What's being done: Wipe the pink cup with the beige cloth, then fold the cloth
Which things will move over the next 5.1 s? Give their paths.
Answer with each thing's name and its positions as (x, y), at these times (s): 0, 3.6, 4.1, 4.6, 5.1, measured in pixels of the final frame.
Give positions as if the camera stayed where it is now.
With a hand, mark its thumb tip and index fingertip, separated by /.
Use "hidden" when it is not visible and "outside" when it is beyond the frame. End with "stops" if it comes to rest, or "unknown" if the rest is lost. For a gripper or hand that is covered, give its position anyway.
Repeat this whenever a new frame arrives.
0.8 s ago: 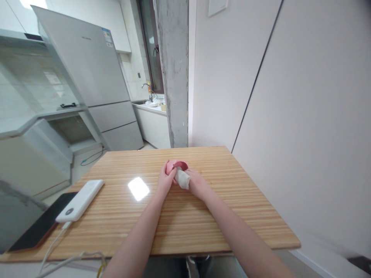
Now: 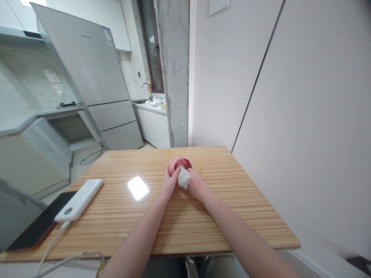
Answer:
pink cup: (179, 166) (179, 171) (182, 175) (180, 170) (178, 167)
beige cloth: (184, 178) (188, 168) (191, 169) (188, 168) (184, 169)
left hand: (180, 167)/(175, 163) (173, 164)/(180, 162) (175, 165)/(184, 166) (177, 167)/(181, 164) (173, 164)/(181, 163)
right hand: (181, 179)/(178, 176) (186, 177)/(183, 165) (188, 176)/(186, 166) (185, 177)/(182, 170) (183, 180)/(179, 173)

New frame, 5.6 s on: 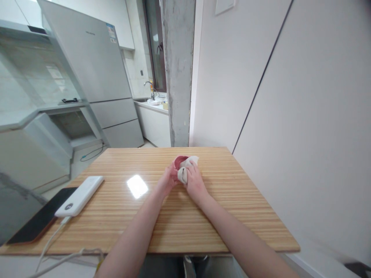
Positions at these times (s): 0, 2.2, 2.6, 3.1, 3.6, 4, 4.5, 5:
beige cloth: (185, 168) (197, 166) (195, 167) (196, 167) (197, 166) (200, 163) (195, 163) (195, 166)
right hand: (184, 179)/(180, 173) (190, 167)/(188, 160) (192, 165)/(188, 161) (193, 166)/(190, 160) (193, 167)/(193, 159) (197, 164)/(193, 160) (193, 165)/(191, 159) (193, 164)/(190, 160)

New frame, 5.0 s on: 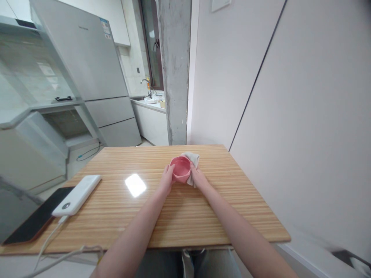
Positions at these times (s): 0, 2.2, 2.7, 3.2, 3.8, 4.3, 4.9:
beige cloth: (192, 164) (191, 165) (195, 163) (194, 161) (192, 178) (193, 178) (188, 180)
right hand: (191, 162)/(188, 158) (188, 164)/(186, 159) (191, 163)/(188, 158) (188, 165)/(187, 157) (191, 162)/(184, 162) (189, 164)/(185, 164) (186, 165)/(182, 165)

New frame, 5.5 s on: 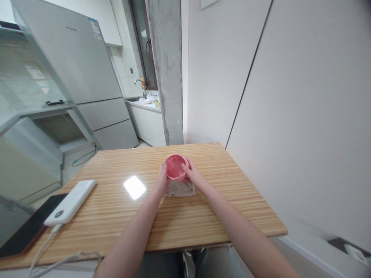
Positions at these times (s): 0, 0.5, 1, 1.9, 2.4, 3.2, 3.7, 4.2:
pink cup: (176, 168) (220, 155) (222, 158) stops
beige cloth: (181, 188) (181, 188) (181, 188) (180, 180) (175, 179) (173, 174) (174, 174) (171, 174)
left hand: (165, 161)/(171, 159) (181, 178)/(181, 180) (183, 184)/(184, 182) (178, 193)/(183, 191) (162, 160)/(161, 161) (152, 170)/(152, 174) (148, 170)/(149, 172) (151, 164)/(148, 156)
right hand: (183, 164)/(182, 157) (227, 152)/(227, 152) (230, 155)/(229, 157) (232, 155)/(231, 160) (186, 176)/(190, 168) (195, 171)/(196, 163) (197, 179)/(196, 166) (185, 181)/(187, 175)

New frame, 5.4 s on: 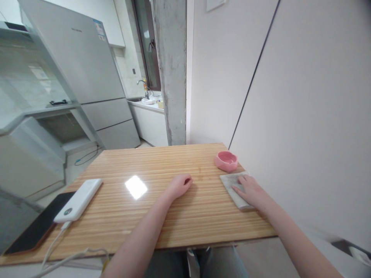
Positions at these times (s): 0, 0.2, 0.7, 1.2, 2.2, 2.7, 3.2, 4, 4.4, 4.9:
pink cup: (226, 161) (226, 161) (226, 161) (226, 161) (180, 166) (119, 169) (120, 171) (120, 174) stops
beige cloth: (237, 190) (248, 189) (248, 189) (248, 189) (248, 189) (248, 189) (243, 191) (120, 215) (101, 210) (101, 210)
left hand: (192, 180)/(190, 186) (191, 181)/(191, 185) (185, 184)/(188, 181) (189, 182)/(191, 176) (182, 181)/(181, 179) (130, 173)/(127, 175) (130, 174)/(126, 173) (141, 205)/(146, 191) (138, 195)/(143, 187) (185, 177)/(187, 173)
right hand: (234, 186)/(238, 186) (217, 176)/(214, 177) (185, 181)/(178, 176) (195, 172)/(190, 164) (181, 179)/(179, 176) (191, 169)/(188, 161) (228, 174)/(229, 169) (187, 181)/(185, 180) (190, 172)/(187, 172) (185, 175)/(180, 174)

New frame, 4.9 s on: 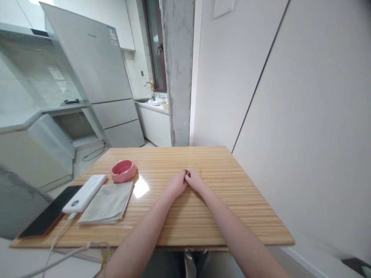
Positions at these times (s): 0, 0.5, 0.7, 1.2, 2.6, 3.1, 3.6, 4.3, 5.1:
pink cup: (123, 171) (123, 171) (123, 171) (123, 169) (185, 178) (185, 178) hidden hidden (173, 162)
beige cloth: (108, 203) (108, 203) (108, 203) (108, 203) (117, 199) (140, 203) (188, 188) (187, 170) (181, 163)
left hand: (186, 178)/(188, 174) (185, 179)/(188, 174) (162, 164)/(163, 160) (135, 168)/(132, 169) (109, 193)/(113, 190) (127, 193)/(126, 187) (183, 168)/(182, 168) (178, 172)/(180, 174) (177, 164)/(173, 161)
right hand: (186, 176)/(181, 175) (186, 176)/(181, 174) (190, 168)/(186, 165) (191, 164)/(188, 165) (191, 170)/(187, 165) (190, 169)/(187, 165) (196, 171)/(189, 170) (180, 182)/(181, 178) (180, 176)/(177, 172)

